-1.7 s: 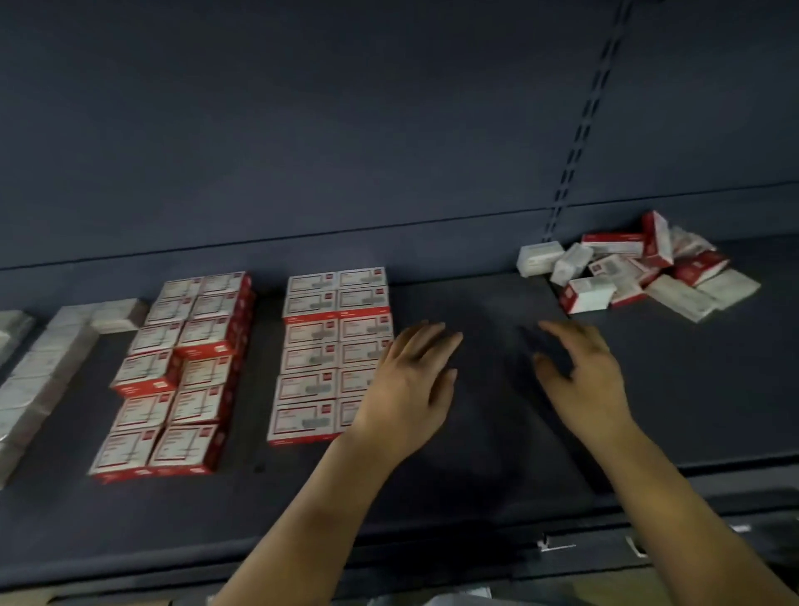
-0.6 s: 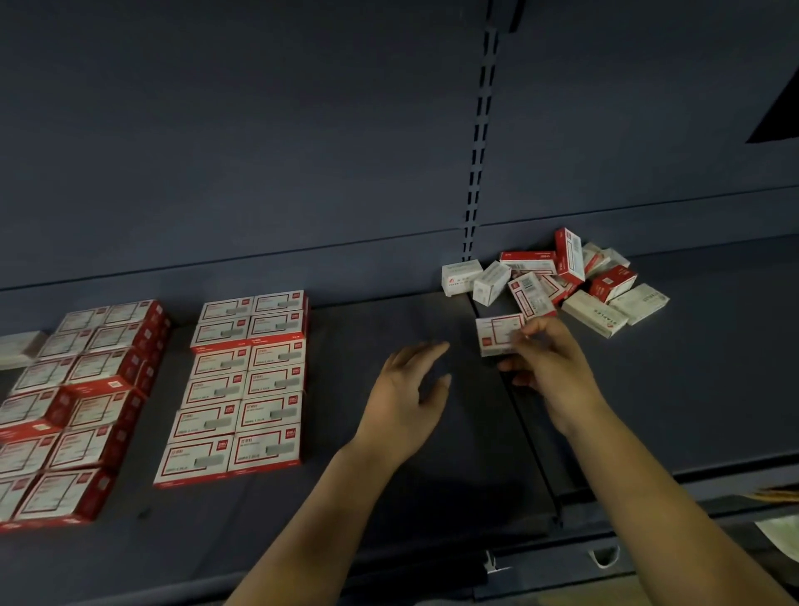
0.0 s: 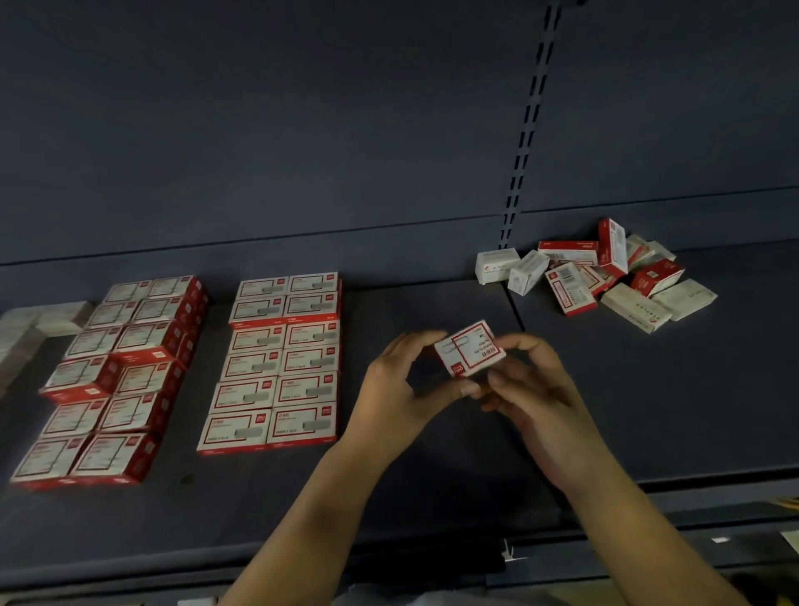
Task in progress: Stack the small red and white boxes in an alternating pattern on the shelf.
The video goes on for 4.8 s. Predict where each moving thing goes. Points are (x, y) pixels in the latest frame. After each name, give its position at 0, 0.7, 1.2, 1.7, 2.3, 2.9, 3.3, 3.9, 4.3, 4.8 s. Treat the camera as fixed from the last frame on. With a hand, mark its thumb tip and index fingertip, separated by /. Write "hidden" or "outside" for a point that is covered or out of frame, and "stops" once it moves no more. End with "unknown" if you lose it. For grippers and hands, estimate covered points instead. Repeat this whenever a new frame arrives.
red and white paper clip box: (469, 350) (256, 382) (116, 369) (119, 367) (135, 366) stops
red and white staple box: (571, 289) (571, 289) (571, 289) (571, 289) (571, 289) (571, 289) (571, 289) (571, 288) (509, 355) (377, 376)
left hand: (477, 386)/(460, 330) (270, 408)/(245, 330) (125, 378)/(118, 336) (109, 377)/(127, 340) (122, 374)/(133, 323) (285, 380)/(306, 339) (446, 382)/(451, 357) (487, 391)/(482, 365) (459, 350)/(458, 317) (369, 394)/(380, 348)
right hand: (489, 375)/(487, 348) (297, 354)/(266, 359) (116, 392)/(132, 389) (120, 408)/(124, 401) (125, 403)/(148, 396) (342, 391)/(357, 347) (551, 352)/(574, 319) (568, 309)/(602, 288) (514, 386)/(527, 355) (401, 361)/(402, 354)

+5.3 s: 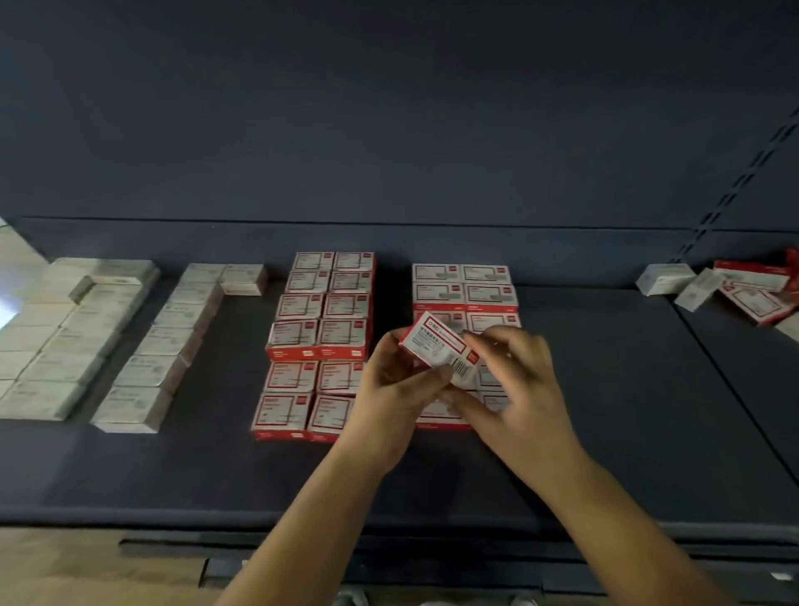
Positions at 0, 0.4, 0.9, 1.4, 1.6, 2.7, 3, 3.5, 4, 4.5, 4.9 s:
red and white staple box: (439, 349) (408, 366) (419, 358) (492, 352) (523, 374) (457, 346) (443, 317) stops
left hand: (449, 373)/(442, 338) (390, 364)/(399, 335) (381, 368)/(389, 337) (454, 355)/(462, 345) (497, 371)/(487, 342) (438, 362)/(432, 334) (442, 379)/(432, 351) (437, 386)/(432, 351) (509, 374)/(509, 343) (625, 358)/(623, 337) (657, 364)/(639, 358)
right hand: (444, 383)/(466, 321) (375, 395)/(393, 348) (401, 393)/(408, 343) (486, 372)/(492, 322) (538, 369)/(528, 310) (472, 364)/(470, 346) (464, 326)/(459, 320) (458, 326)/(451, 321) (582, 367)/(557, 353) (715, 326)/(717, 288) (684, 284)/(719, 274)

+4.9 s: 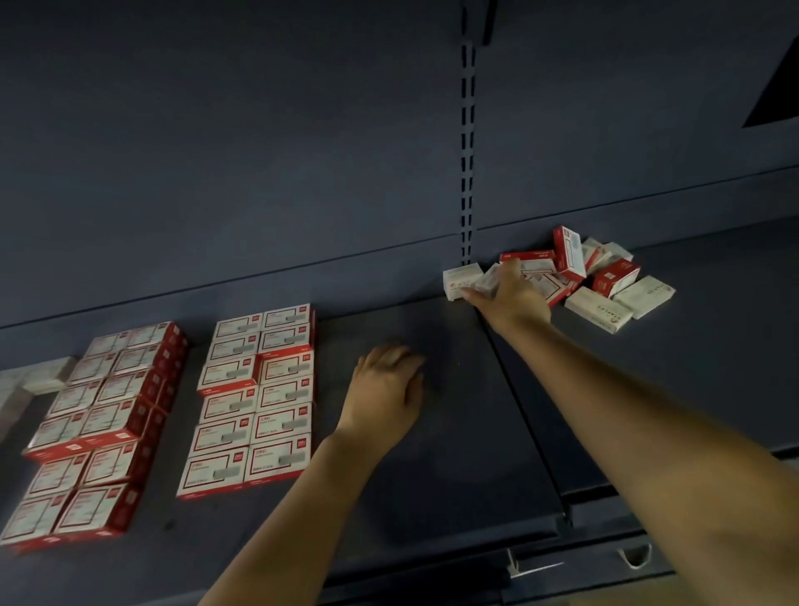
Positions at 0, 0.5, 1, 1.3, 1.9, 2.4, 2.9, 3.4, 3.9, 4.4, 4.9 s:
white paper clip box: (489, 280) (496, 304) (458, 378) (414, 373) (248, 382) (186, 409) outside (31, 441) (44, 395) (29, 398) (29, 398)
left hand: (417, 377)/(421, 370) (424, 376)/(428, 363) (443, 386)/(447, 359) (398, 398)/(391, 361) (221, 413)/(217, 364) (172, 435)/(159, 382) outside outside/(32, 423) outside/(23, 391) (53, 430)/(71, 393) (278, 406)/(283, 380)
right hand: (466, 286)/(504, 266) (500, 314)/(506, 311) (477, 384)/(479, 357) (434, 361)/(420, 361) (258, 406)/(244, 358) (184, 438)/(166, 387) (10, 475)/outside (10, 475)/(7, 445) (28, 459)/(42, 440) (132, 442)/(128, 405) (406, 363)/(401, 330)

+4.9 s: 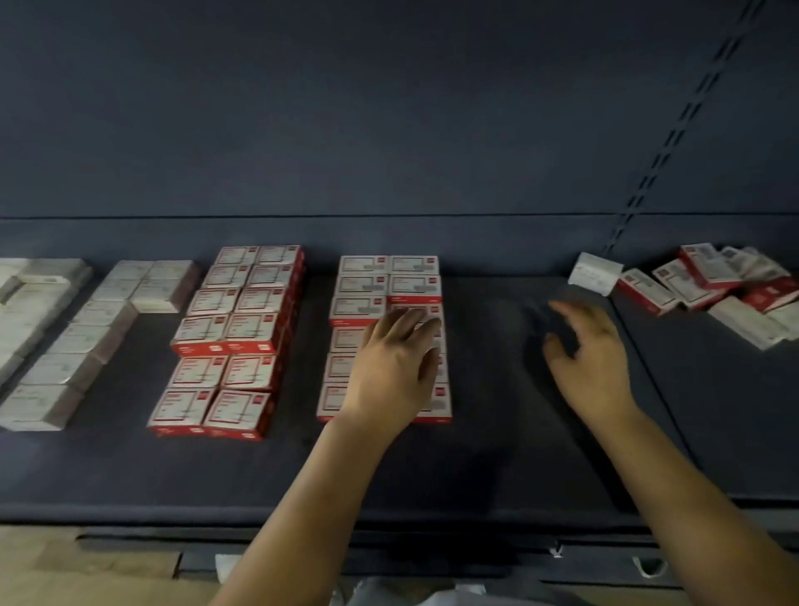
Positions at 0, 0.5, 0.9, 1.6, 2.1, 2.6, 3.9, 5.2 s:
white paper clip box: (595, 274) (593, 273) (552, 307) (236, 347) (124, 334) (153, 319) (143, 315) (143, 315)
white staples box: (747, 322) (747, 322) (747, 322) (747, 322) (747, 322) (747, 322) (747, 322) (730, 317)
left hand: (430, 351)/(430, 327) (488, 356)/(481, 334) (482, 352)/(466, 331) (234, 369)/(220, 287) (129, 353)/(128, 307) (137, 317)/(150, 295) (424, 317)/(422, 292) (573, 346)/(578, 323)
right hand: (550, 335)/(550, 301) (598, 275)/(602, 270) (562, 301)/(568, 321) (248, 339)/(251, 352) (141, 333)/(157, 321) (151, 337)/(142, 323) (506, 341)/(504, 322) (735, 333)/(754, 316)

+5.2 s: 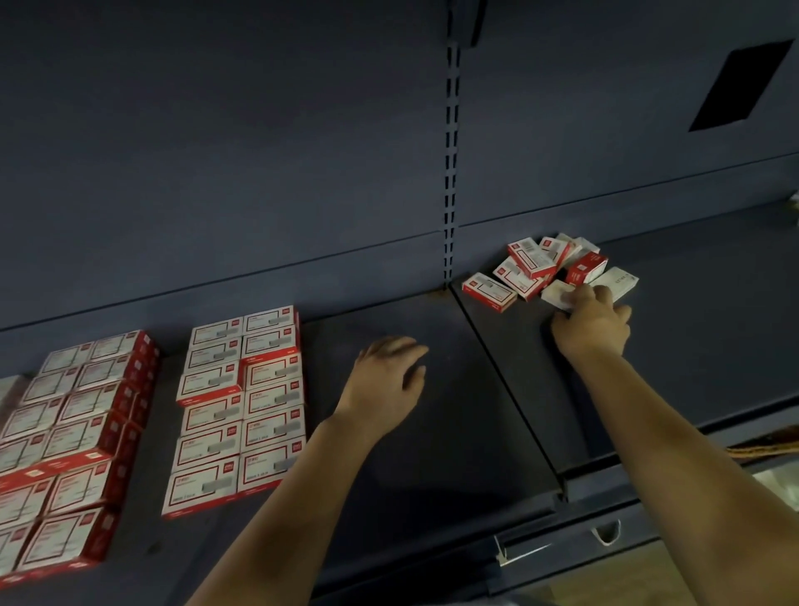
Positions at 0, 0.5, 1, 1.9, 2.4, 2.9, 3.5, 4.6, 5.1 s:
white staples box: (562, 296) (527, 347) (432, 407) outside outside outside outside outside outside
left hand: (421, 363)/(425, 339) (463, 364)/(468, 339) (414, 381)/(424, 380) (55, 528)/(86, 466) outside outside outside outside outside
right hand: (561, 312)/(575, 292) (531, 364)/(544, 342) (452, 429)/(437, 383) (18, 559)/(58, 468) outside outside outside outside outside

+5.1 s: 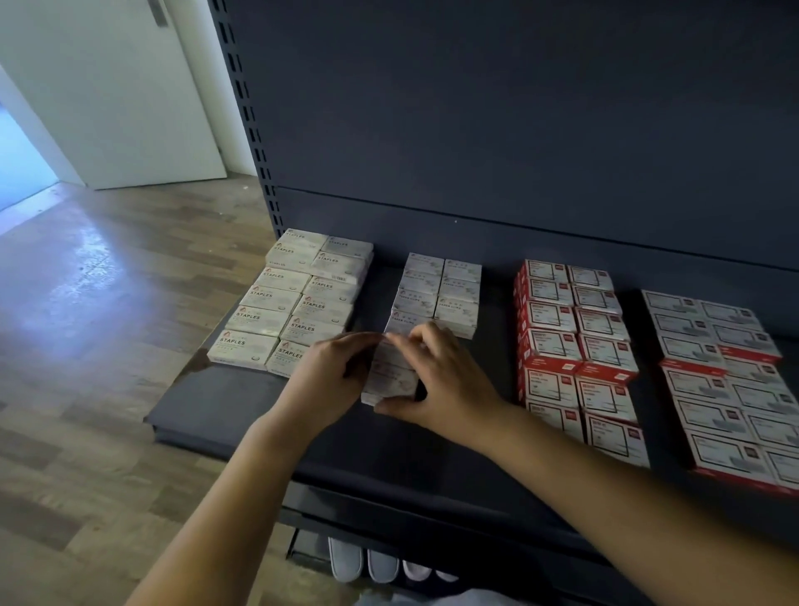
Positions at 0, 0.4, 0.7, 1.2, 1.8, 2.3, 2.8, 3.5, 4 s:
red and white staple box: outside outside outside outside outside outside outside outside (779, 374)
left hand: (357, 357)/(382, 333) (442, 350)/(458, 322) (650, 359)/(652, 333) outside outside outside outside outside (722, 383)/(725, 350)
right hand: (375, 405)/(390, 331) (522, 368)/(506, 332) (711, 376)/(694, 343) outside outside outside outside outside (780, 388)/(787, 382)

